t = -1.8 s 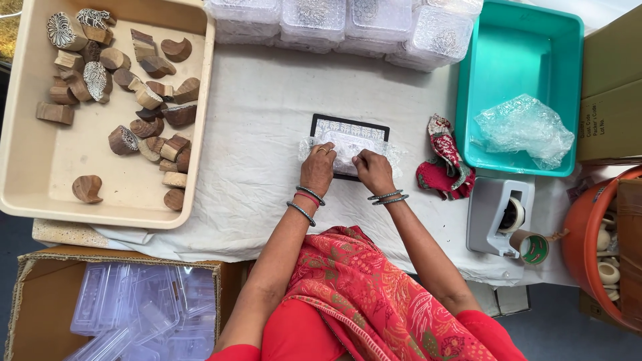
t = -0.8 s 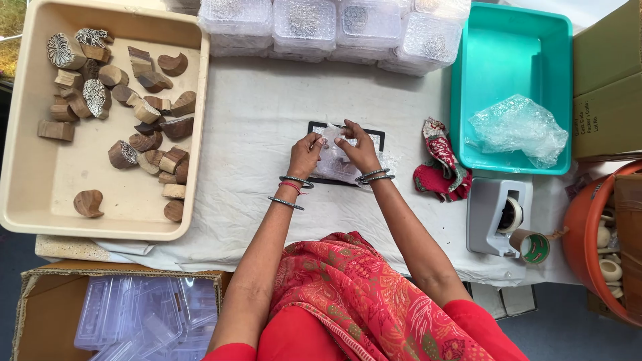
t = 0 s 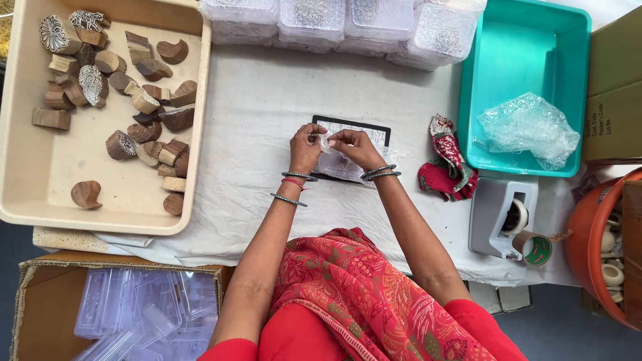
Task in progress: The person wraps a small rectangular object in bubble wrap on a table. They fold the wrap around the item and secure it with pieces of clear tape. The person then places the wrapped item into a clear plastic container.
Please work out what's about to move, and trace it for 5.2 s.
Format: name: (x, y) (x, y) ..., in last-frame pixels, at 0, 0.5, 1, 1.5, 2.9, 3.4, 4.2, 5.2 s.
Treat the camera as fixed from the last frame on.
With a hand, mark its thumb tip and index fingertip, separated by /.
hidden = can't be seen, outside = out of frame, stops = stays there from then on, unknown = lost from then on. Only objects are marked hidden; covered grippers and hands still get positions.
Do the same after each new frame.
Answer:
left hand: (320, 137)/(323, 132) (320, 134)/(326, 128) (316, 138)/(322, 130) (318, 144)/(326, 132) (304, 129)/(305, 131) (323, 127)/(307, 120) (334, 137)/(334, 132) (332, 143)/(335, 142)
right hand: (331, 144)/(330, 142) (326, 151)/(327, 139) (331, 149)/(332, 138) (326, 154)/(327, 143) (337, 133)/(336, 129) (332, 135)/(330, 131) (333, 128)/(334, 130) (324, 126)/(325, 127)

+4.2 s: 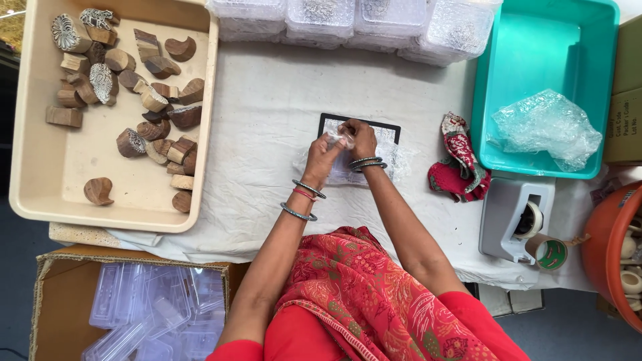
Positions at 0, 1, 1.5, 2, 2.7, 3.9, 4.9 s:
bubble wrap sheet: (346, 157) (345, 160) (336, 152) (343, 162) (358, 157) (376, 144) (362, 150)
small clear plastic box with a wooden block inside: (351, 165) (351, 165) (351, 165) (351, 165) (351, 165) (365, 165) (366, 159)
left hand: (342, 136)/(342, 131) (339, 143)/(343, 142) (294, 116)/(297, 110) (306, 177)/(293, 190) (335, 141)/(313, 133) (346, 176)/(358, 164) (347, 164)/(362, 143)
right hand: (341, 127)/(342, 128) (332, 124)/(333, 125) (316, 129)/(317, 135) (324, 128)/(324, 122) (430, 111)/(412, 105) (350, 139)/(354, 121) (375, 120)/(382, 115)

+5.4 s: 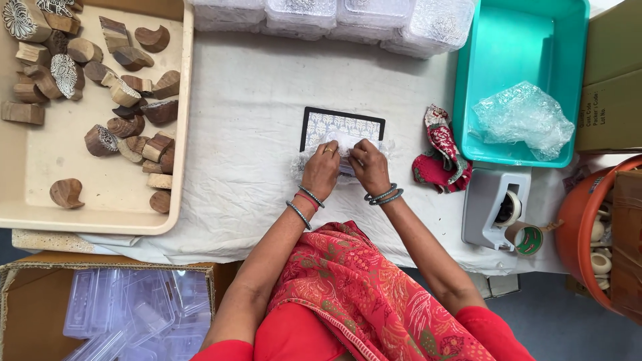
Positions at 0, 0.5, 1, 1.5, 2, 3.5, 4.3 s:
bubble wrap sheet: (343, 153) (347, 157) (349, 162) (350, 160) (349, 160) (351, 159) (355, 161)
left hand: (333, 168)/(338, 156) (334, 167)/(341, 152) (334, 167)/(340, 152) (328, 168)/(342, 153) (330, 165)/(343, 155) (311, 157)/(311, 148) (334, 176)/(333, 174)
right hand: (349, 159)/(349, 153) (348, 177)/(344, 167) (366, 189)/(364, 173) (352, 177)/(345, 168) (340, 181)/(343, 170) (341, 174)/(339, 151) (341, 174)/(338, 152)

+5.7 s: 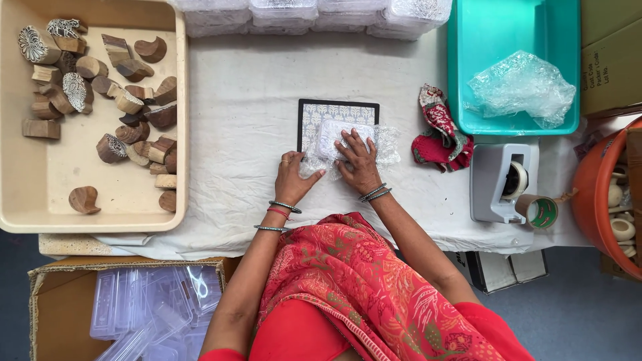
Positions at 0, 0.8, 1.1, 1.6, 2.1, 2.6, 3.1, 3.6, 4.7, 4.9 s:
left hand: (322, 171)/(302, 153) (320, 142)/(325, 140) (330, 136)/(328, 119) (328, 118)/(326, 114) (312, 140)/(315, 126) (331, 152)/(330, 140) (337, 142)/(332, 138) (325, 124)/(326, 116) (332, 152)/(334, 139) (334, 153)/(332, 143)
right hand: (338, 164)/(335, 143) (331, 166)/(335, 144) (328, 167)/(339, 142) (328, 152)/(338, 136) (341, 142)/(350, 137) (343, 141)/(350, 139) (357, 142)/(359, 139) (338, 160)/(340, 137) (345, 176)/(349, 168) (347, 167)/(348, 163)

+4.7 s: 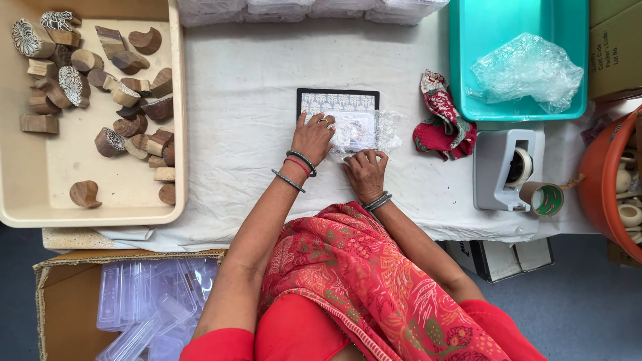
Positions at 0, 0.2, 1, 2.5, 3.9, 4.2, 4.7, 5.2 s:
right hand: (344, 168)/(348, 160) (346, 158)/(347, 155) (353, 117)/(358, 117) (348, 134)/(342, 131) (343, 150)/(339, 126) (343, 148)/(339, 124) (346, 157)/(344, 130) (385, 139)/(389, 126)

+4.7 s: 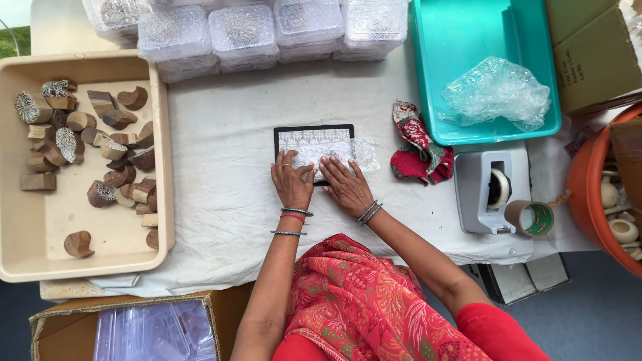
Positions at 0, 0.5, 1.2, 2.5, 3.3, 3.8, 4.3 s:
piece of clear tape: hidden hidden (493, 226) (497, 239) (323, 161) (320, 156) (320, 156)
right hand: (325, 189)/(320, 163) (359, 169)/(362, 157) (498, 221)/(494, 220) (498, 240)/(495, 246) (324, 162)/(333, 164) (320, 155)/(324, 156) (319, 152)/(323, 154)

